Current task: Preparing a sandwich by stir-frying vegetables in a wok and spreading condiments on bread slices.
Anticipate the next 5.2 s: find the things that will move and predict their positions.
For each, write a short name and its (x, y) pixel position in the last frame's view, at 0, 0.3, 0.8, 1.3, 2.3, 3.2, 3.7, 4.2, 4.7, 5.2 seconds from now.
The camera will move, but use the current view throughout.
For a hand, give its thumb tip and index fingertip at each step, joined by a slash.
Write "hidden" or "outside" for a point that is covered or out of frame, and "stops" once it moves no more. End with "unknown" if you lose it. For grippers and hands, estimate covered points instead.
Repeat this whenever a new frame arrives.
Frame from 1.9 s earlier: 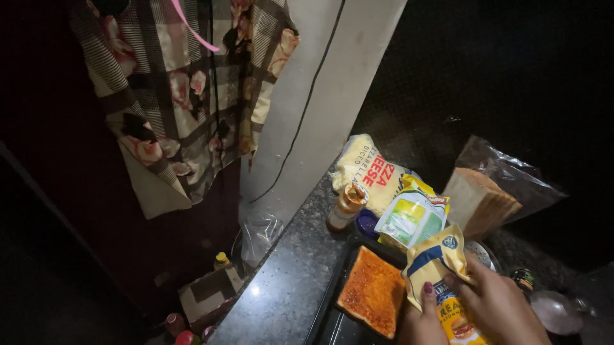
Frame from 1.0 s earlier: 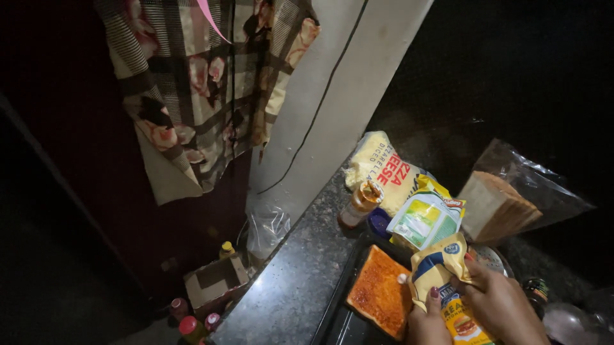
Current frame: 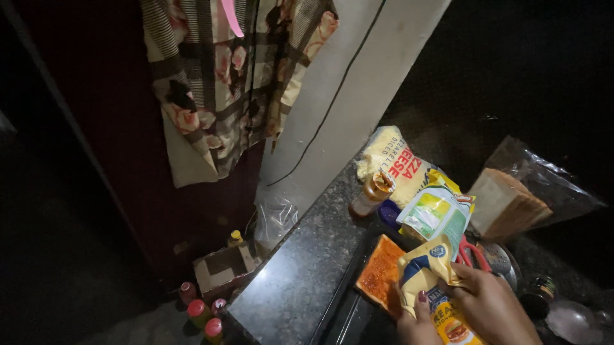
yellow mayonnaise pouch: (437, 297) (438, 292) (454, 286) (488, 294) (523, 332) (515, 335) (518, 340) (522, 341) outside outside
left hand: (421, 291)/(414, 280) (420, 284)/(421, 283) (437, 276)/(438, 273) (469, 288)/(465, 279) (501, 332)/(496, 322) unknown
right hand: (445, 286)/(446, 270) (444, 276)/(447, 261) (460, 267)/(467, 252) (507, 291)/(510, 274) (537, 332)/(544, 324) (531, 337)/(535, 329) (526, 343)/(535, 330) (526, 340)/(536, 329) (530, 338)/(540, 334) (535, 334)/(540, 331)

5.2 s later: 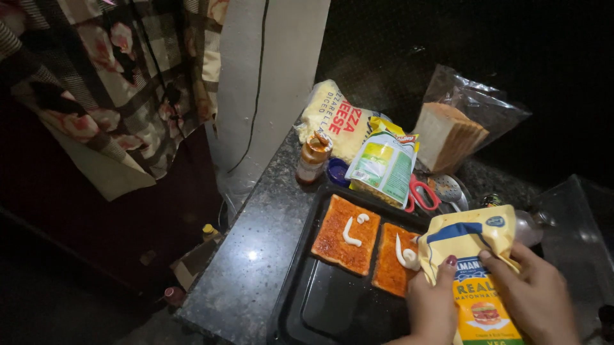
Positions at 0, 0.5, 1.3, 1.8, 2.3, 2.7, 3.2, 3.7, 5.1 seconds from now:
yellow mayonnaise pouch: (474, 278) (517, 279) (603, 177) (575, 158) (555, 167) (557, 160) (568, 193) stops
green-handled knife: hidden hidden (477, 242) (477, 242) (477, 242) (477, 242) (488, 231) (455, 258) (423, 305)
left hand: (453, 261)/(455, 264) (495, 266)/(478, 260) (557, 181)/(551, 169) (530, 158)/(528, 146) (516, 175)/(501, 151) (511, 183)/(500, 168) (464, 193)/(460, 181) (427, 206)/(430, 189) (310, 241)/(326, 228)
right hand: (485, 258)/(490, 253) (538, 265)/(536, 265) outside (604, 164)/(605, 160) (583, 164)/(588, 158) (576, 136)/(582, 119) (469, 246)/(481, 231) (440, 274)/(453, 256) (413, 316)/(404, 288)

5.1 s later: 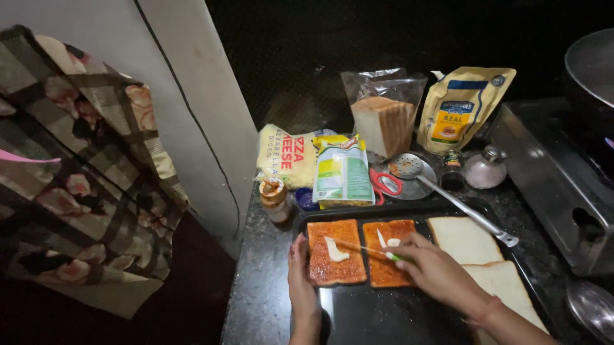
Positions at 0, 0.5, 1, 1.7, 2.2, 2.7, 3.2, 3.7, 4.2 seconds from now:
green-handled knife: (380, 253) (388, 267) (400, 271) (398, 271) (397, 252) (403, 261) (414, 239) (417, 226) (431, 210)
bread slice with red sauce: (336, 252) (336, 252) (336, 252) (348, 256) (345, 237) (353, 233) (358, 234) (363, 231) (360, 236)
left hand: (291, 251)/(303, 234) (289, 250)/(300, 236) (290, 230)/(305, 235) (309, 241)/(335, 239) (299, 231)/(338, 224) (299, 226)/(345, 215) (298, 225)/(352, 215) (300, 223)/(357, 213) (299, 226)/(360, 218)
right hand: (396, 265)/(382, 248) (414, 283)/(392, 260) (417, 280)/(406, 265) (414, 292)/(404, 269) (419, 275)/(410, 260) (430, 273)/(412, 253) (443, 260)/(421, 236) (450, 248)/(426, 225) (446, 227)/(431, 208)

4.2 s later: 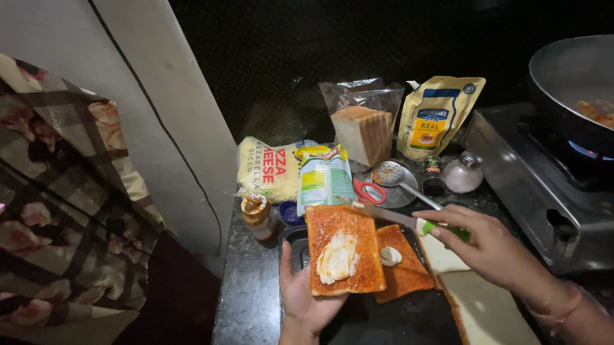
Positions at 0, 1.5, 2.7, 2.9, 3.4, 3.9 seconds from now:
green-handled knife: (409, 222) (394, 247) (396, 230) (399, 235) (415, 242) (390, 248)
left hand: (281, 244)/(342, 232) (282, 235)/(353, 226) (279, 237)/(351, 226) (276, 240)/(348, 225) (270, 240)/(340, 224) (274, 236)/(343, 220)
right hand: (425, 236)/(410, 218) (428, 259)/(404, 239) (424, 236)/(406, 221) (430, 239)/(413, 226) (448, 248)/(437, 240) (429, 268)/(399, 241)

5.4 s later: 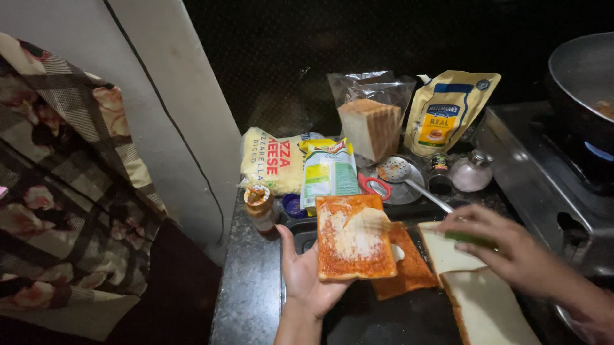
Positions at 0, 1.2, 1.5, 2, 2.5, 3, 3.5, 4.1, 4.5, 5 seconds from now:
green-handled knife: (432, 232) (386, 220) (390, 218) (384, 247) (398, 250) (429, 257) (415, 272) (421, 259) (419, 239) (412, 233)
bread slice with red sauce: (354, 238) (360, 241) (360, 238) (345, 231) (343, 232) (340, 234) (340, 236) (338, 235) (346, 237) (348, 241)
left hand: (273, 229)/(347, 217) (279, 227)/(356, 216) (278, 225)/(354, 215) (267, 231)/(337, 213) (264, 234)/(334, 214) (262, 237)/(331, 219) (262, 236)/(330, 219) (261, 235)/(329, 216) (263, 233)/(338, 219) (267, 233)/(343, 221)
right hand: (457, 252)/(429, 230) (413, 237)/(393, 215) (414, 238)/(394, 217) (414, 268)/(394, 248) (426, 267)/(405, 250) (465, 275)/(435, 256) (451, 280)/(427, 264) (462, 281)/(435, 262) (458, 258)/(425, 240) (443, 253)/(421, 232)

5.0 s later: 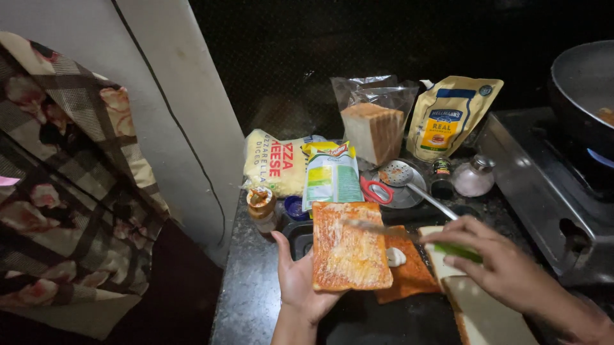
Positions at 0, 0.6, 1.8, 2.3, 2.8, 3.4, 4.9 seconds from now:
green-handled knife: (414, 239) (406, 248) (391, 238) (378, 243) (391, 274) (382, 281) (394, 240)
bread slice with red sauce: (350, 245) (354, 245) (347, 233) (343, 222) (335, 218) (320, 221) (331, 221)
left hand: (269, 235)/(346, 225) (272, 234)/(350, 224) (272, 231)/(338, 210) (274, 231)/(333, 200) (265, 230)/(325, 199) (256, 240)/(306, 202) (260, 236)/(319, 203)
right hand: (445, 260)/(423, 238) (430, 264)/(410, 240) (416, 262)/(397, 235) (403, 274)/(381, 241) (415, 299)/(392, 269) (425, 324)/(395, 288) (419, 280)/(396, 244)

